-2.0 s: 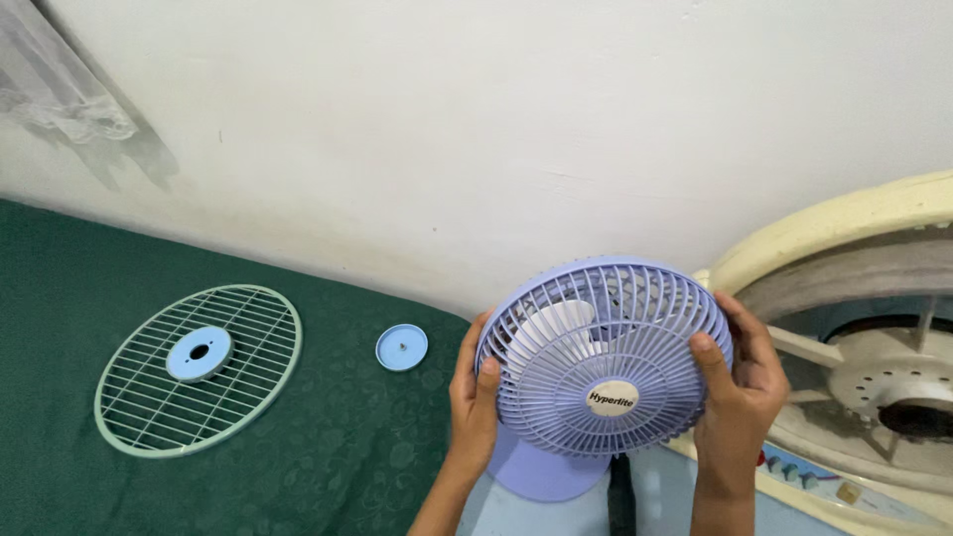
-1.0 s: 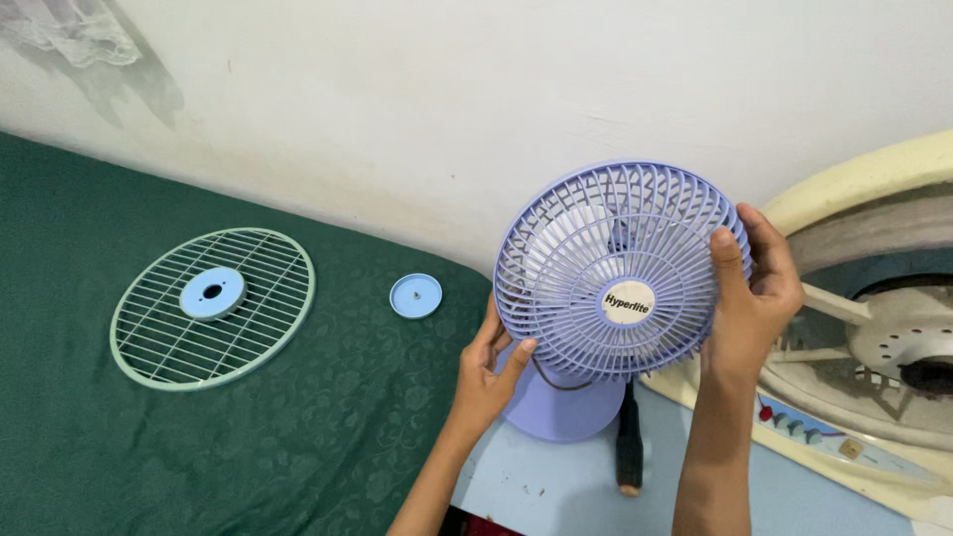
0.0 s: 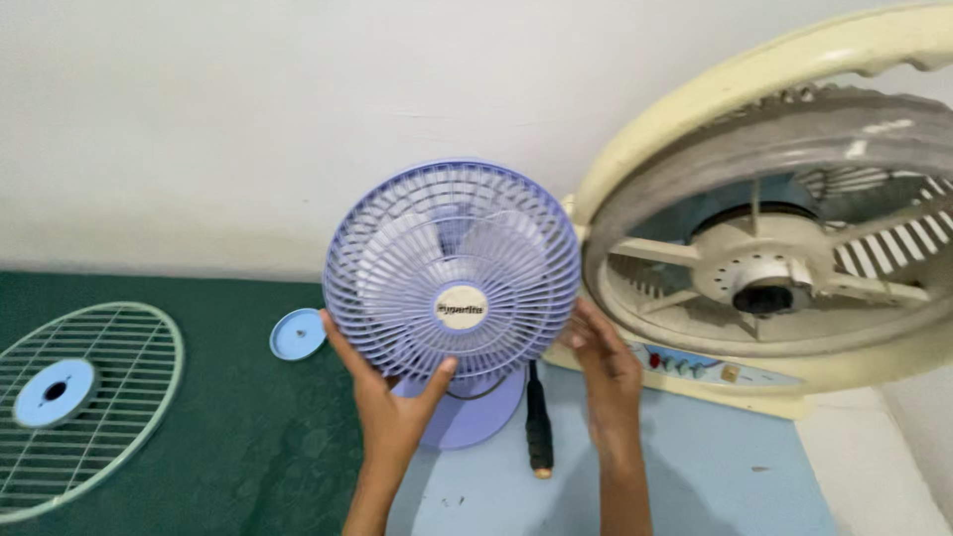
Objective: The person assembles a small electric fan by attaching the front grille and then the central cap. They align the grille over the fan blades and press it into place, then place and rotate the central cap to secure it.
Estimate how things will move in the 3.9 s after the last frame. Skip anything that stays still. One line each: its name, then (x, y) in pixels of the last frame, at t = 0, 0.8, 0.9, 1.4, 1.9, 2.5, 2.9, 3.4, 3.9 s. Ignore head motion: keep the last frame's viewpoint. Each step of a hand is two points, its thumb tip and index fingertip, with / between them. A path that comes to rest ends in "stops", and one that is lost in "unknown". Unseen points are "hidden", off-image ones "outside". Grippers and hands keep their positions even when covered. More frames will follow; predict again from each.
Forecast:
small purple desk fan: (451, 277) (443, 303) (444, 302) (447, 303) (451, 304) (440, 299) (437, 288) (428, 271) (429, 272)
left hand: (451, 361)/(322, 315) (443, 387)/(325, 342) (443, 388)/(326, 343) (446, 394)/(329, 345) (453, 390)/(332, 344) (448, 384)/(329, 342) (446, 374)/(326, 332) (434, 355)/(325, 310) (439, 357)/(324, 316)
right hand: (579, 335)/(583, 301) (591, 282)/(580, 257) (587, 279)/(579, 255) (588, 277)/(575, 258) (588, 279)/(576, 253) (570, 352)/(572, 308) (548, 368)/(550, 330) (534, 347)/(537, 322) (538, 346)/(539, 326)

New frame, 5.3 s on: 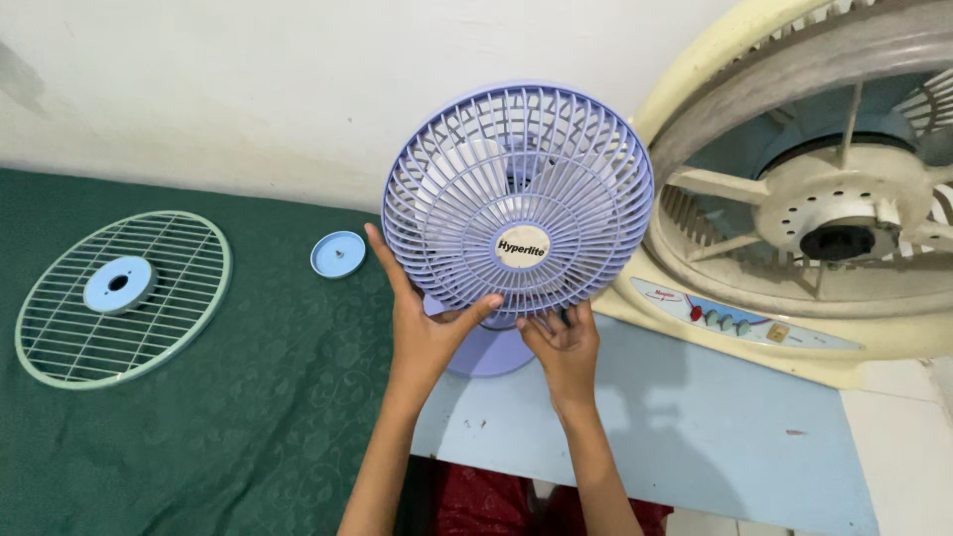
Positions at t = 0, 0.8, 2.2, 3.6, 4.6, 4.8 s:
small purple desk fan: (517, 211) (514, 212) (570, 215) stops
green round grille with blue hub: (121, 290) (121, 290) (121, 290) (121, 290) (80, 284) (80, 281)
left hand: (496, 302)/(366, 237) (474, 321)/(477, 314) (319, 325)/(309, 303) (179, 372)/(133, 369) (116, 383)/(89, 386) (104, 390)/(90, 389)
right hand: (522, 325)/(565, 272) (543, 322)/(554, 280) (431, 351)/(419, 342) (331, 312)/(325, 283) (195, 292)/(217, 282) (194, 289)/(210, 285)

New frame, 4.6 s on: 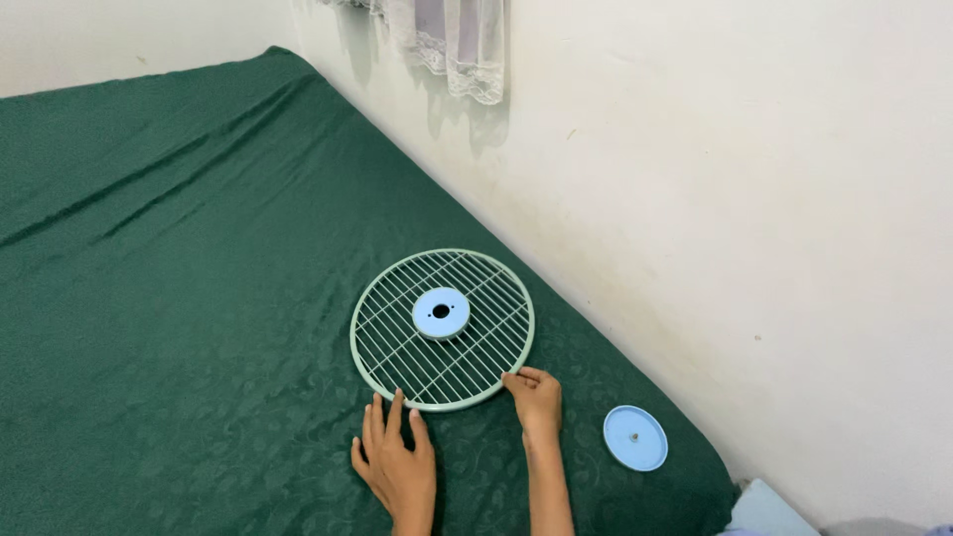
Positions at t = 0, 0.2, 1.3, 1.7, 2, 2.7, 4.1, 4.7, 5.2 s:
green round grille with blue hub: (441, 319) (442, 316) (583, 432) outside outside hidden outside outside outside
left hand: (416, 415)/(397, 400) (406, 416)/(396, 402) (428, 504)/(409, 441) outside/(553, 519) outside outside outside outside outside
right hand: (503, 372)/(517, 368) (504, 369)/(512, 367) outside outside unknown

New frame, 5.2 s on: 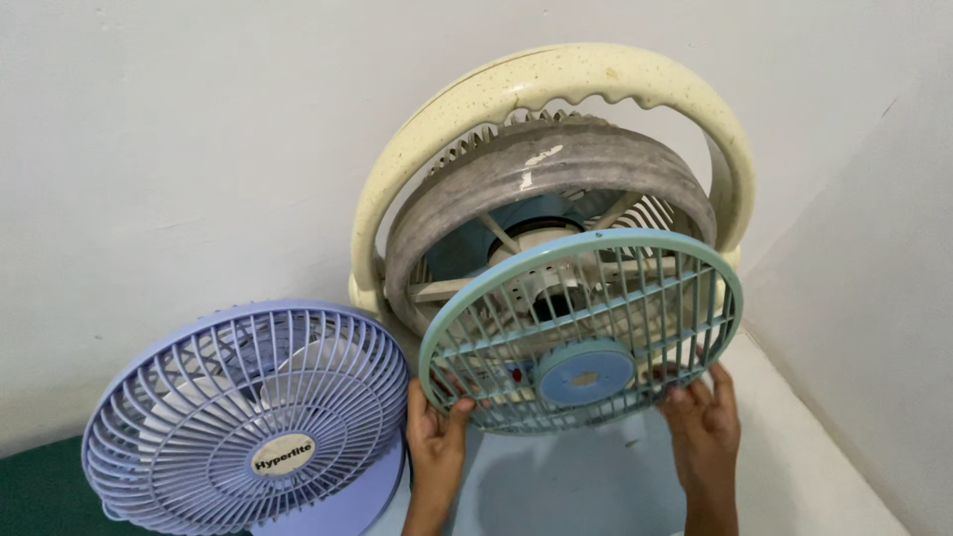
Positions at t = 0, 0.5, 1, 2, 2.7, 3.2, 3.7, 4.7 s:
green round grille with blue hub: (584, 362) (575, 336) (550, 316) (551, 302) (551, 306) stops
left hand: (467, 396)/(450, 371) (472, 364)/(427, 328) (468, 376)/(423, 343) (477, 368)/(464, 345) (462, 371)/(463, 367) (468, 367)/(468, 368) (469, 365)/(447, 356) (503, 358)/(481, 333)
right hand: (676, 389)/(697, 353) (688, 331)/(717, 297) (659, 317)/(679, 291) (672, 291)/(695, 278) (667, 294)/(689, 280) (672, 294)/(695, 280) (671, 292)/(696, 277) (671, 284)/(691, 271)

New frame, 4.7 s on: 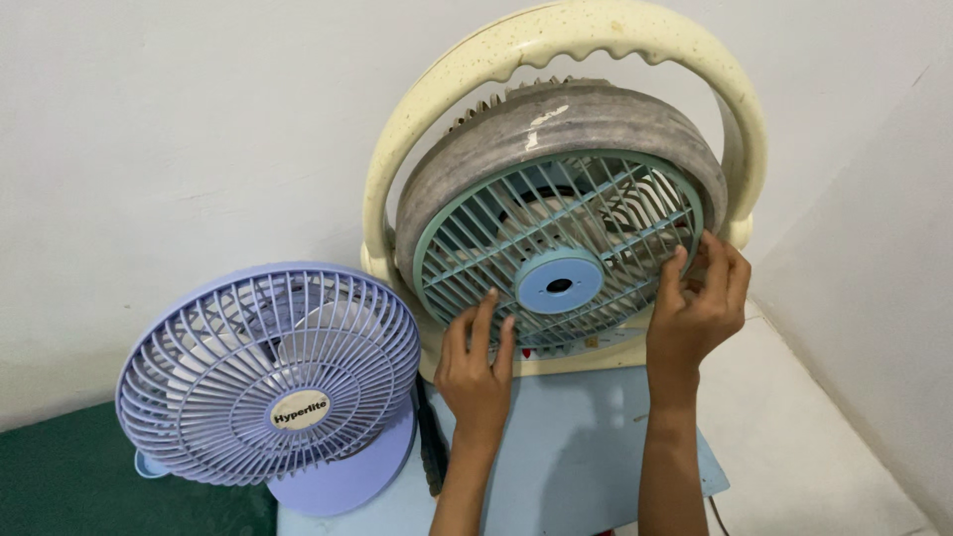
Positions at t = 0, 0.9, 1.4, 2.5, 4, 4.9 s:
left hand: (512, 319)/(491, 295) (515, 299)/(497, 281) (539, 308)/(500, 284) (546, 301)/(500, 276) (535, 298)/(501, 286) (537, 298)/(504, 286)
right hand: (680, 246)/(700, 232) (687, 249)/(709, 243) (678, 251)/(699, 241) (644, 273)/(685, 252) (655, 262)/(690, 248) (658, 258)/(691, 238)

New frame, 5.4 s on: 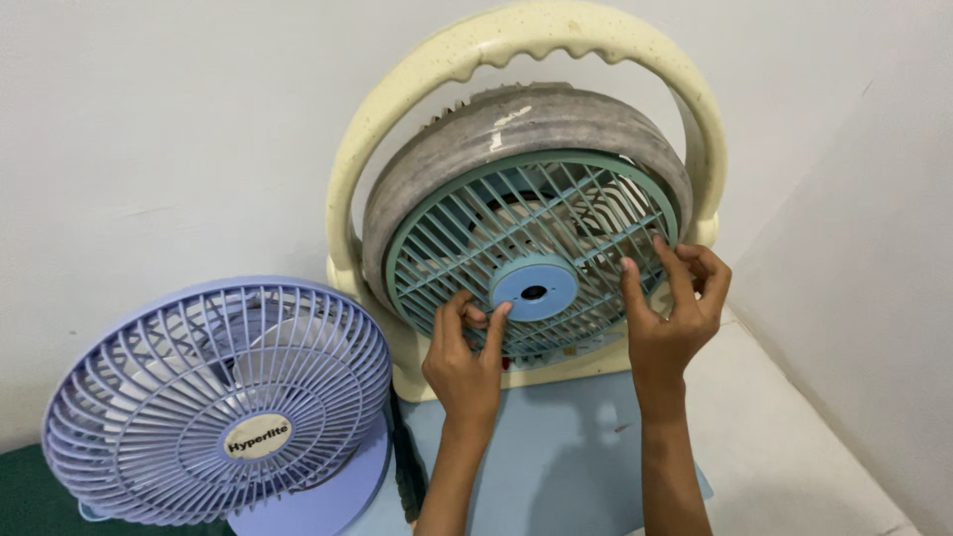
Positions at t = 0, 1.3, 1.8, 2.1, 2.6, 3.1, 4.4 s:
green round grille with blue hub: (533, 278) (537, 298) (540, 310) (537, 286) (527, 275) stops
left hand: (505, 307)/(473, 296) (509, 335)/(479, 329) (512, 347)/(483, 344) (508, 322)/(479, 317) (502, 311)/(474, 307) (502, 311)/(476, 307) (510, 311)/(480, 309)
right hand: (623, 262)/(655, 240) (634, 290)/(664, 271) (637, 291)/(669, 273) (629, 261)/(658, 238) (611, 243)/(642, 218) (608, 241)/(639, 217) (593, 255)/(620, 234)

